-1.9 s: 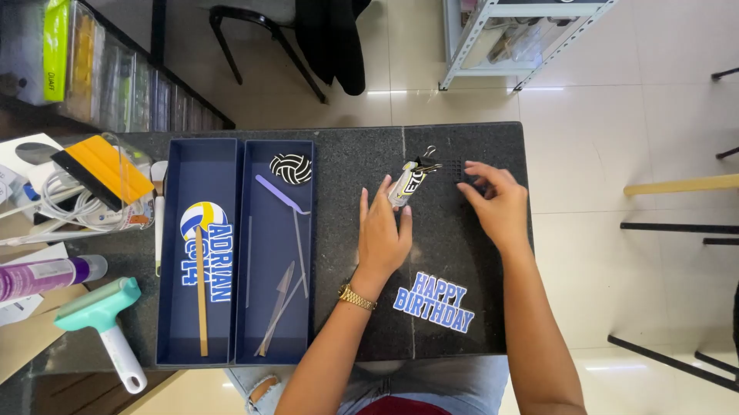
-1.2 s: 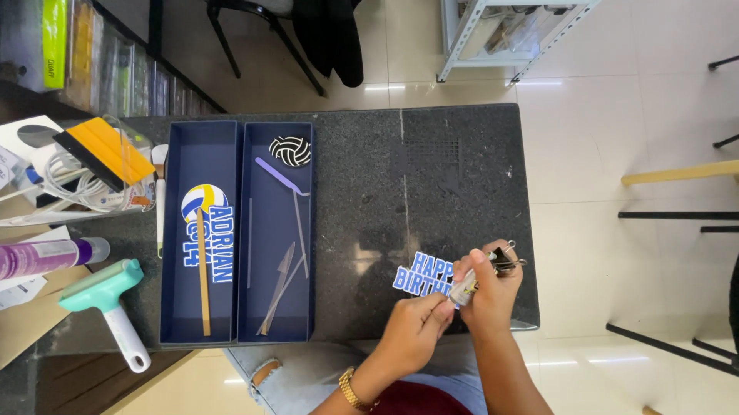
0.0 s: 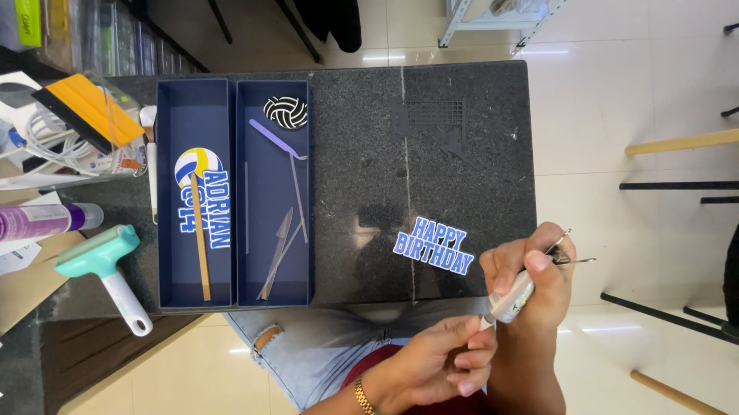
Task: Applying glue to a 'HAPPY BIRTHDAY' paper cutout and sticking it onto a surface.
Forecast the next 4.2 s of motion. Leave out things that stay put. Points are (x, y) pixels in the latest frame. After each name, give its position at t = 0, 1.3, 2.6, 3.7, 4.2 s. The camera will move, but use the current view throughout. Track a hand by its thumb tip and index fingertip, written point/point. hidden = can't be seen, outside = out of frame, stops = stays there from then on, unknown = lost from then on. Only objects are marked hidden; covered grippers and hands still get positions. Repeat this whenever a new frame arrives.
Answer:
glue tube with black binder clip: (522, 290) (679, 298) (579, 401) (696, 381) outside
small white glue cap: (485, 324) (360, 201) (342, 198) stops
left hand: (477, 320)/(468, 347) (361, 208)/(350, 211) (508, 396)/(506, 404) (442, 358)/(435, 373) (532, 414)/outside
right hand: (529, 255)/(532, 268) outside/(687, 269) (632, 380)/(609, 363) outside/(734, 327) outside/(679, 387)

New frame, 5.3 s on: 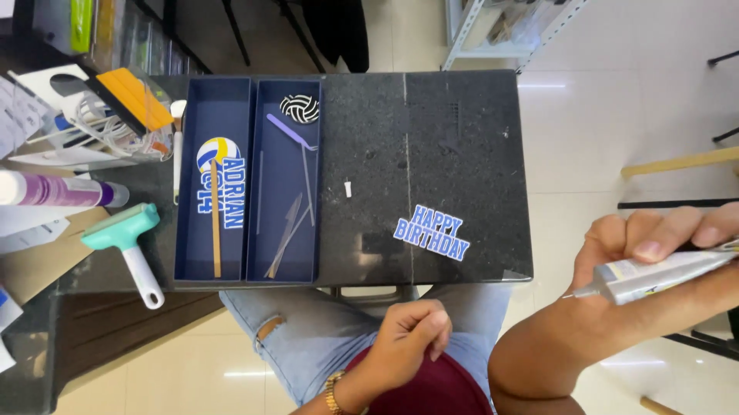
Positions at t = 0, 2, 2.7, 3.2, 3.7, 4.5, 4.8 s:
glue tube with black binder clip: (661, 274) (686, 267) (596, 225) (535, 252) (557, 256) (560, 362) (558, 370)
HAPPY BIRTHDAY paper cutout: (432, 233) (432, 233) (432, 233) (442, 229) (402, 213) (457, 326) (456, 331)
left hand: (444, 313)/(439, 349) outside outside/(528, 374) (453, 257)/(462, 218) (401, 199)/(430, 185) (466, 353)/(486, 296) (463, 361)/(483, 302)
right hand: outside/(701, 246) (713, 264)/(700, 270) (615, 211)/(603, 220) (545, 237)/(532, 241) (579, 244)/(552, 243) (573, 374)/(572, 333) (568, 386)/(573, 346)

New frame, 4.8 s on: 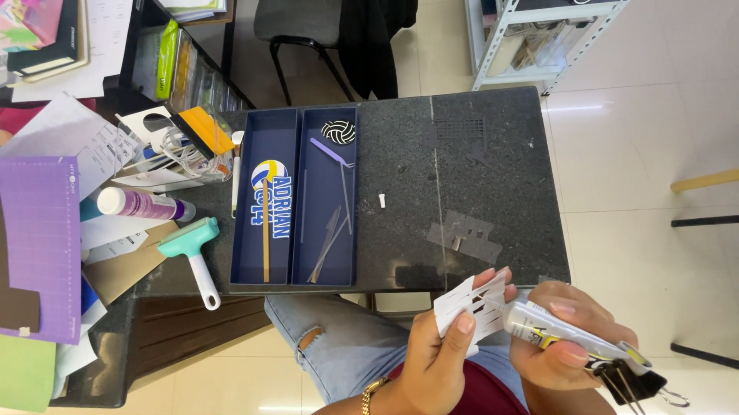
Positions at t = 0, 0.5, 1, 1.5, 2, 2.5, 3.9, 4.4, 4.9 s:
glue tube with black binder clip: (566, 335) (561, 339) (570, 338) (569, 343) (568, 339) (557, 348) (545, 346) (545, 350) (568, 337)
left hand: (470, 318)/(491, 273) (467, 316)/(488, 271) (470, 316)/(492, 272) (472, 317)/(492, 272) (472, 318)/(494, 274) (473, 317)/(494, 274) (463, 316)/(488, 270) (450, 317)/(484, 270) (450, 319)/(482, 270)
right hand: (575, 347)/(581, 315) (568, 352)/(573, 316) (575, 350)/(582, 317) (574, 354)/(573, 314) (572, 349)/(578, 316) (562, 359)/(566, 323) (541, 356)/(532, 315) (540, 355)/(531, 318) (568, 336)/(563, 311)

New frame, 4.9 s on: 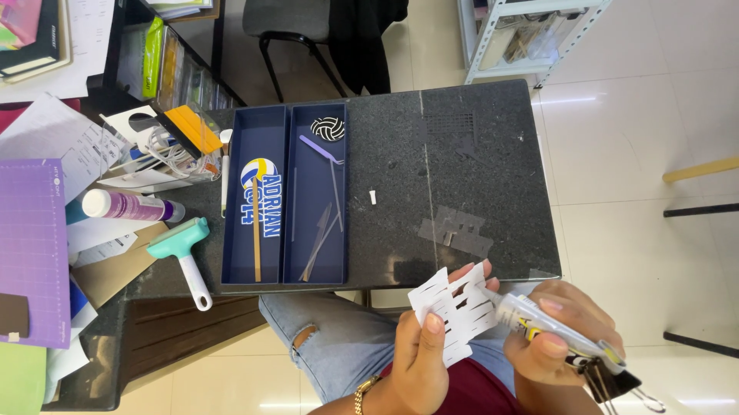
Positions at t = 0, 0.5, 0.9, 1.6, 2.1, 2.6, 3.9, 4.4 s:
glue tube with black binder clip: (554, 333) (549, 338) (546, 332) (554, 328) (535, 337) (531, 341) (503, 356) (530, 338)
HAPPY BIRTHDAY paper cutout: (453, 310) (452, 311) (452, 313) (449, 314) (438, 309) (433, 307) (428, 300) (424, 302)
left hand: (435, 318)/(469, 267) (432, 319)/(469, 270) (432, 320)/(469, 271) (430, 319)/(468, 273) (419, 318)/(455, 268) (414, 319)/(448, 267) (402, 311)/(440, 254) (401, 317)/(436, 257)
right hand: (555, 332)/(551, 307) (550, 338)/(544, 310) (551, 338)/(553, 307) (555, 330)/(568, 311) (535, 341)/(527, 307) (531, 346)/(524, 313) (497, 358)/(493, 324) (530, 338)/(531, 318)

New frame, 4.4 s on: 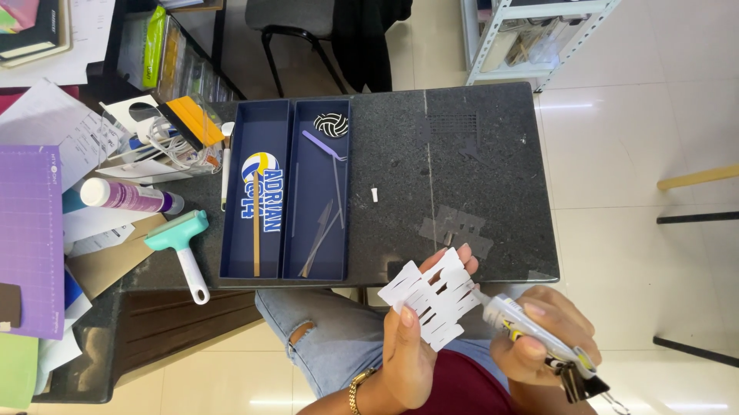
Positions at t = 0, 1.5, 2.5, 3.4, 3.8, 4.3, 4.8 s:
glue tube with black binder clip: (535, 335) (510, 361) (515, 360) (480, 379) (477, 384) (504, 378) (481, 383)
HAPPY BIRTHDAY paper cutout: (431, 297) (412, 300) (405, 301) (400, 300) (403, 295) (397, 293) (392, 296)
left hand: (408, 311)/(443, 253) (385, 317)/(420, 258) (376, 319)/(410, 257) (370, 323)/(404, 256) (368, 319)/(398, 256) (363, 312)/(387, 249) (359, 318)/(383, 256)
right hand: (535, 336)/(535, 316) (506, 365)/(502, 327) (512, 365)/(509, 326) (476, 392)/(477, 354) (471, 396)/(470, 359) (516, 395)/(507, 350) (477, 395)/(477, 353)

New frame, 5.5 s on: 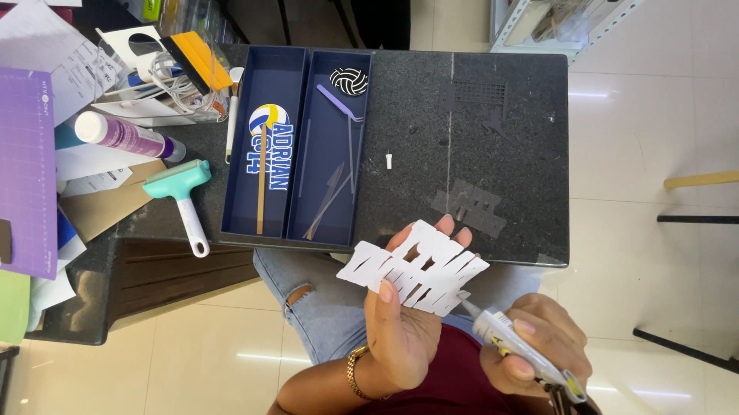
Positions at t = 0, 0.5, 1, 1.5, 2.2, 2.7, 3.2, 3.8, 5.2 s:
glue tube with black binder clip: (524, 353) (498, 362) (510, 353) (492, 361) (513, 354) (505, 359) (519, 347) (494, 358) (489, 355)
HAPPY BIRTHDAY paper cutout: (416, 269) (417, 268) (422, 273) (424, 272) (443, 279) (442, 278) (450, 279) stops
left hand: (385, 286)/(410, 227) (383, 287)/(411, 226) (389, 291)/(418, 231) (392, 291)/(422, 232) (414, 296)/(443, 236) (410, 295)/(442, 235) (406, 300)/(456, 233) (398, 296)/(450, 236) (401, 294)/(456, 239)
right hand: (523, 362)/(520, 321) (494, 375)/(494, 333) (504, 359)/(504, 320) (487, 371)/(487, 332) (510, 364)/(514, 322) (500, 371)/(499, 330) (516, 360)/(520, 318) (491, 372)/(490, 325) (486, 365)/(488, 317)

